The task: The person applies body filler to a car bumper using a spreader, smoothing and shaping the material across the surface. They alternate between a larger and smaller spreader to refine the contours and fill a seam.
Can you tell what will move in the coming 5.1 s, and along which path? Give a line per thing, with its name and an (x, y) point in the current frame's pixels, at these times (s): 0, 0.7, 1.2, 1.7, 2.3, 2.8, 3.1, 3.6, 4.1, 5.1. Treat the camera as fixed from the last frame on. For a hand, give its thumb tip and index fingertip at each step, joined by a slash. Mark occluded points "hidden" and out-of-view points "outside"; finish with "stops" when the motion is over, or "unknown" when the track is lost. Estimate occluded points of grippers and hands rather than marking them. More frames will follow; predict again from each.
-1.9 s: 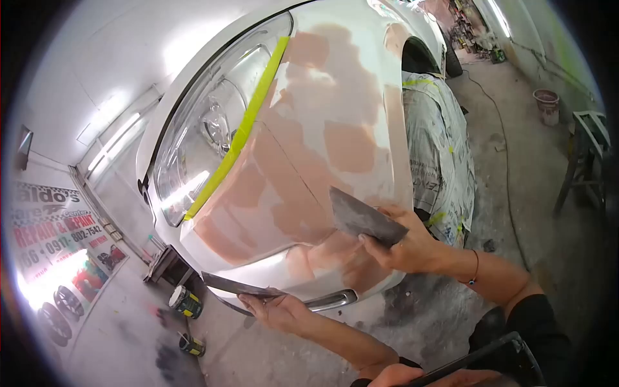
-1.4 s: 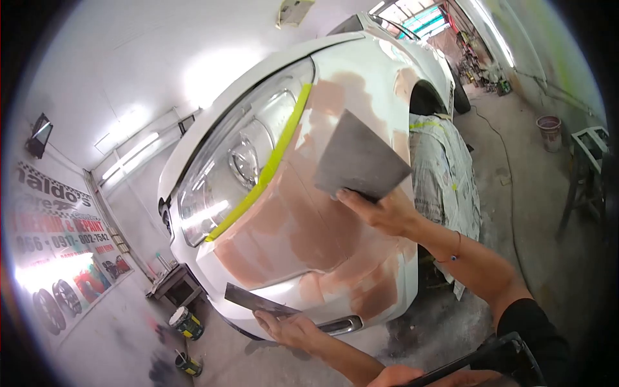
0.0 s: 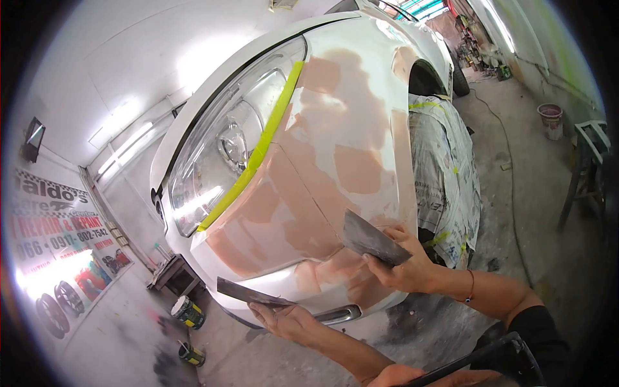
large gray metal spreader: (371, 240) (444, 216) (473, 207) (467, 220) (416, 251) (385, 193) (360, 189) (354, 198) (369, 254) (372, 226)
smaller dark metal spreader: (251, 294) (395, 259) (444, 238) (429, 254) (395, 297) (422, 315) (434, 323) stops
left hand: (251, 306)/(249, 297) (366, 262)/(358, 253) (312, 188)/(302, 153) (335, 236)/(310, 205) (386, 324)/(384, 314) (400, 334)/(398, 327) (412, 341)/(410, 332) stops
right hand: (370, 258)/(369, 257) (416, 280)/(413, 243) (458, 247)/(453, 231) (447, 264)/(444, 248) (409, 288)/(402, 270) (362, 219)/(362, 214) (337, 214)/(336, 209) (336, 223)/(334, 215) (363, 261)/(356, 245) (351, 247)/(347, 235)

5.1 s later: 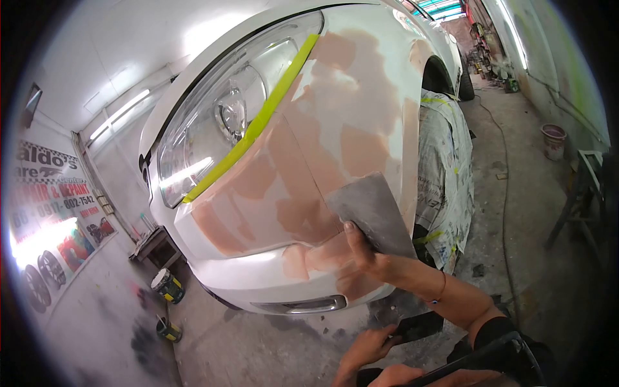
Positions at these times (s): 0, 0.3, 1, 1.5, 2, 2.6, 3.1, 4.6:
large gray metal spreader: (372, 215) (371, 212) (368, 218) (387, 211) (368, 205) (377, 228) (367, 209) (348, 152)
right hand: (348, 235)/(344, 221) (349, 225)/(349, 220) (356, 235)/(350, 220) (367, 233)/(364, 223) (355, 225)/(355, 222) (368, 247)/(363, 233) (354, 226)/(350, 217) (338, 179)/(338, 183)

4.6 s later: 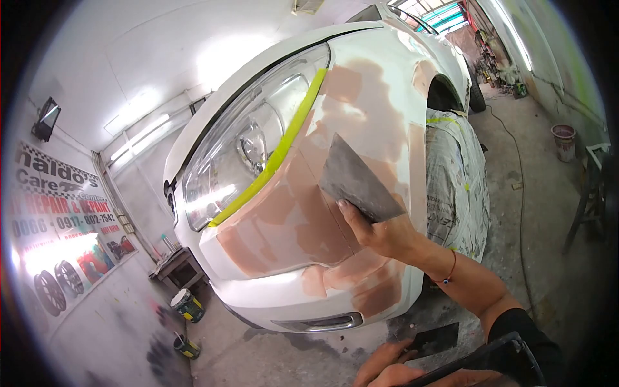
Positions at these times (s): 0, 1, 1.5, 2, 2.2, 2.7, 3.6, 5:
large gray metal spreader: (356, 181) (358, 154) (330, 131) (343, 172) (359, 209) (346, 131) (343, 144) (452, 216)
left hand: (415, 353)/(413, 343) (414, 354)/(416, 343) (414, 355)/(415, 346) (412, 355)/(413, 346) (412, 354)/(413, 343) (414, 355)/(414, 344) (413, 354)/(413, 346) (402, 355)/(398, 350)
right hand: (348, 206)/(348, 209) (343, 185)/(342, 170) (326, 161)/(335, 167) (345, 196)/(350, 197) (360, 230)/(358, 226) (335, 164)/(342, 165) (337, 175)/(344, 174) (421, 253)/(420, 241)

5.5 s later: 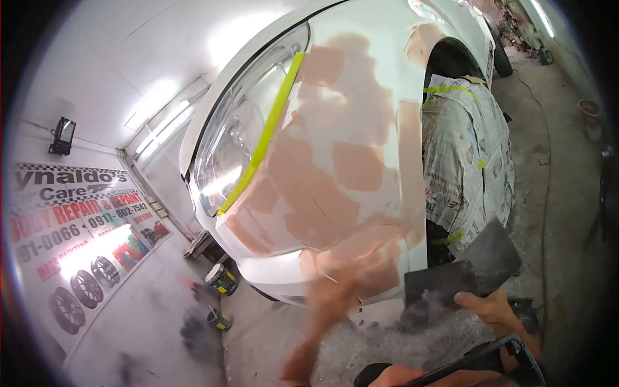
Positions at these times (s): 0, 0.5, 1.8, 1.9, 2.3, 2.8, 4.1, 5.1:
large gray metal spreader: (491, 254) (493, 249) (430, 269) (433, 229) (423, 219) (416, 230) (428, 256) (430, 264)
smaller dark metal spreader: (439, 287) (447, 271) (426, 306) (428, 315) (431, 317) (429, 318) (430, 319) (438, 318)
left hand: (351, 281)/(352, 274) (330, 323)/(338, 294) (424, 320)/(422, 311) (424, 319)/(423, 311) (426, 322)/(428, 314) (425, 321)/(426, 313) (425, 323)/(425, 315) (432, 320)/(430, 314)
right hand: (455, 300)/(457, 279) (463, 282)/(463, 267) (431, 255)/(414, 241) (419, 243)/(410, 222) (411, 232)/(410, 225) (421, 235)/(399, 223) (442, 237)/(420, 230) (440, 243)/(416, 232)

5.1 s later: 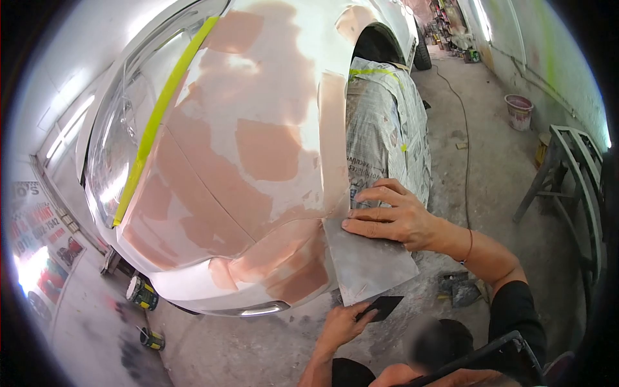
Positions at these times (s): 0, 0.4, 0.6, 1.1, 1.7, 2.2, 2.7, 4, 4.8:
large gray metal spreader: (368, 259) (371, 258) (374, 257) (385, 232) (384, 167) (376, 175) (386, 178) (385, 201) (378, 254)
right hand: (375, 234)/(346, 225) (377, 229)/(350, 223) (375, 225)/(355, 221) (389, 202)/(371, 197) (378, 192)/(366, 188) (367, 196)/(356, 185) (372, 190)/(361, 179) (379, 199)/(358, 191) (375, 239)/(359, 217)

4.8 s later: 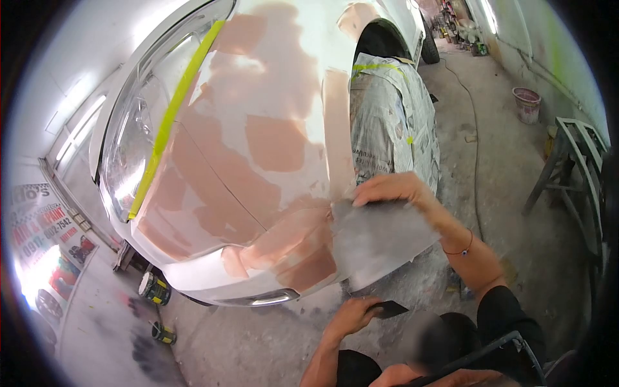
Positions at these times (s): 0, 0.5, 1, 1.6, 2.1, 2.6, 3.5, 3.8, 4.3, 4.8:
large gray metal spreader: (381, 240) (391, 191) (391, 196) (387, 214) (385, 220) (384, 221) (392, 203) (420, 164) (410, 178) (402, 182)
right hand: (378, 226)/(362, 204) (380, 204)/(364, 193) (383, 205)/(364, 189) (376, 211)/(357, 199) (374, 218)/(355, 203) (374, 219)/(355, 202) (392, 197)/(375, 180) (404, 190)/(399, 185) (392, 193)/(385, 191) (378, 198)/(373, 196)

